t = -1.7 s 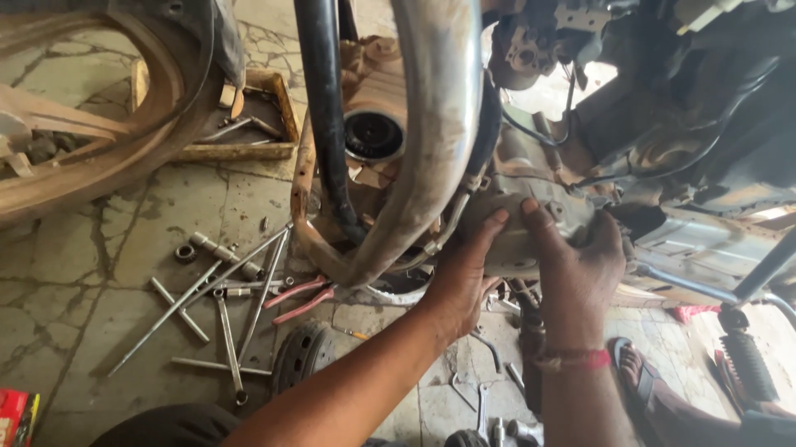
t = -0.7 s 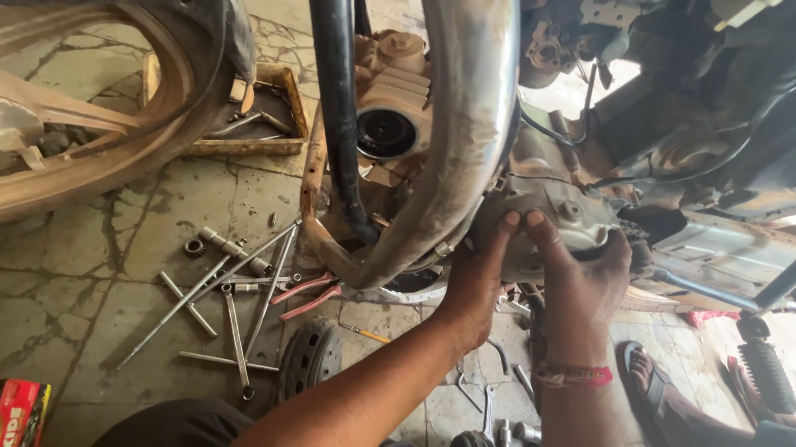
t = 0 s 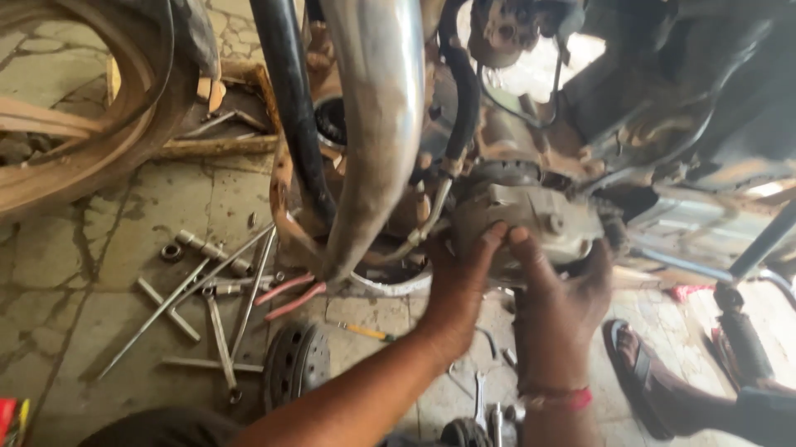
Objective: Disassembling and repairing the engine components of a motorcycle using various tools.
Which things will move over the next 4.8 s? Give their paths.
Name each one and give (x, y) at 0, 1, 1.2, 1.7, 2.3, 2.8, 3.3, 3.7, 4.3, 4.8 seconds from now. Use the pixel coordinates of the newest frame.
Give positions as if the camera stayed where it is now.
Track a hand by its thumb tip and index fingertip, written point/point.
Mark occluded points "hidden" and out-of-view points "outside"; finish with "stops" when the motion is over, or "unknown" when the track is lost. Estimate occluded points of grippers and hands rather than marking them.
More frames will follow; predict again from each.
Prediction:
round grey metal stator cover with copper coils: (529, 230) (624, 299) (627, 295) (615, 289) (602, 288) (626, 295) (661, 283) (609, 299) (689, 282) (723, 293)
left hand: (499, 231)/(479, 217) outside/(589, 337) outside/(602, 334) outside/(617, 381) (636, 258)/(610, 215) (597, 222)/(611, 224) (632, 227)/(631, 213) (665, 176)/(638, 175) (744, 174)/(717, 184) outside/(724, 158)
right hand: (521, 233)/(554, 222) (704, 301)/(634, 258) (720, 328)/(634, 280) (665, 332)/(638, 305) (638, 333)/(621, 297) (659, 336)/(642, 305) (730, 319)/(701, 307) (678, 320)/(643, 321) (789, 316)/(742, 311) outside/(766, 340)

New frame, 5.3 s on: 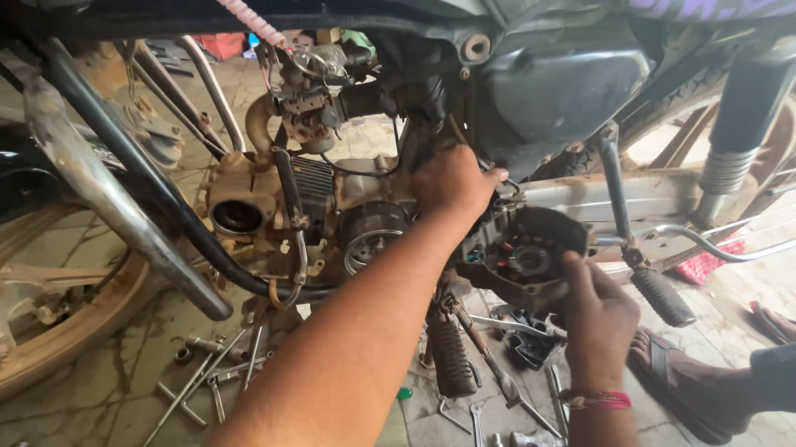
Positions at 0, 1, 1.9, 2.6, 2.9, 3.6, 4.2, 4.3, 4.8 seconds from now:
round grey metal stator cover with copper coils: (529, 257) (526, 243) (508, 262) (543, 261) (509, 270) (543, 271) (539, 260) (533, 261) (534, 266)
left hand: (505, 173)/(469, 172) (492, 178)/(471, 173) (500, 178)/(468, 178) (496, 190)/(465, 187) (460, 259)/(440, 232) (469, 329)/(442, 293) (516, 197)/(505, 214) (520, 198)/(514, 208) (515, 203)/(507, 209)
right hand: (573, 258)/(569, 260) (553, 220)/(558, 243) (561, 271)/(535, 282) (600, 242)/(579, 253) (552, 265)/(534, 278) (600, 248)/(585, 262) (583, 231)/(567, 236) stops

